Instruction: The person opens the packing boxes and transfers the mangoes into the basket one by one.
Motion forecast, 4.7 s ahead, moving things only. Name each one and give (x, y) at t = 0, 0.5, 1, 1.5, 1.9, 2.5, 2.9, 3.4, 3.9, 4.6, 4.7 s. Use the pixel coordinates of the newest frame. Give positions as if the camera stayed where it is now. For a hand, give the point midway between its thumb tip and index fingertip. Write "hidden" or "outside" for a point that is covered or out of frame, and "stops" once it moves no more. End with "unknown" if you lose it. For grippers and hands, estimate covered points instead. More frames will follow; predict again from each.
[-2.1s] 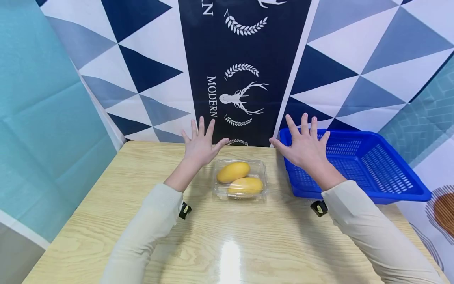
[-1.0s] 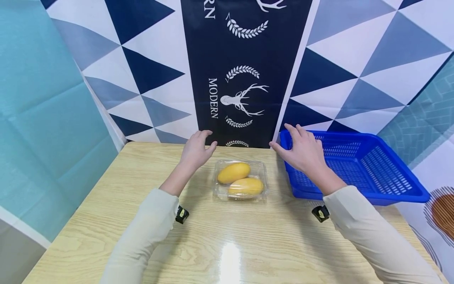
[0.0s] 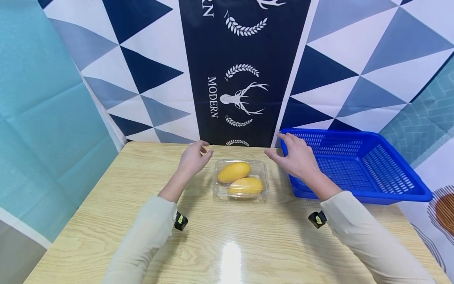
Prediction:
left hand: (217, 148) (217, 154) (216, 159) (216, 163) (217, 164) (219, 167) (220, 168) stops

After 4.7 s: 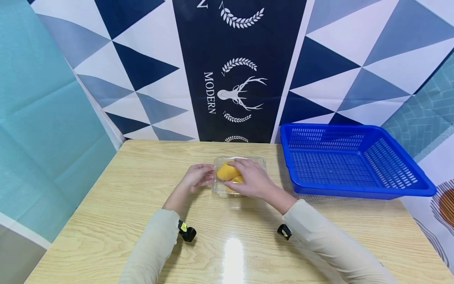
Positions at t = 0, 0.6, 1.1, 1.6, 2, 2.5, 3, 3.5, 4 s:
right hand: (234, 173) (231, 176) (230, 181) (229, 183) stops

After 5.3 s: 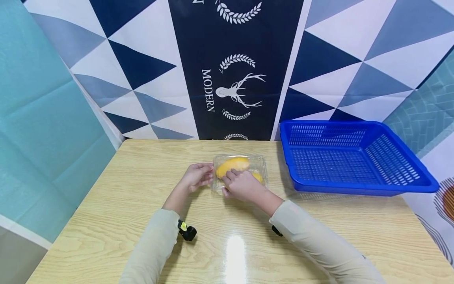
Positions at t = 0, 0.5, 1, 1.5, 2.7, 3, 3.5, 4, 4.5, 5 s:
right hand: (232, 183) (231, 183) (231, 181) (230, 183) (247, 183) (252, 182) (257, 183) stops

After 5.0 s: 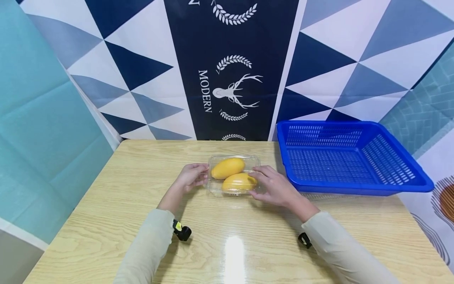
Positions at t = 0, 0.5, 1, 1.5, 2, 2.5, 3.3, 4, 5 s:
clear plastic clamshell box: (234, 174) (234, 174) (233, 174) (233, 174) (233, 173) (233, 174) (233, 172) (233, 169) (234, 165)
left hand: (216, 167) (215, 167) (212, 165) (211, 159) (213, 159) (215, 156) (215, 151) (216, 147) (216, 146)
right hand: (257, 184) (257, 183) (257, 182) (257, 178) (258, 174) (263, 158) (266, 151) (266, 144) (267, 142)

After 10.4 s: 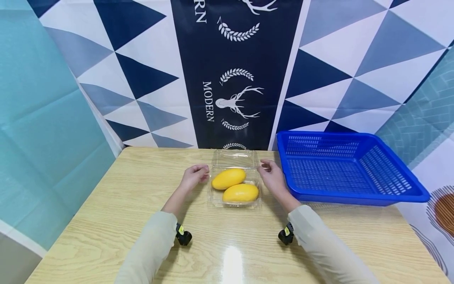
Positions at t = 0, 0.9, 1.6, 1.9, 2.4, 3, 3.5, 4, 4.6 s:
right hand: (267, 163) (265, 162) (258, 162) (253, 162) (246, 165) (240, 169) (234, 173) (233, 175) (232, 176)

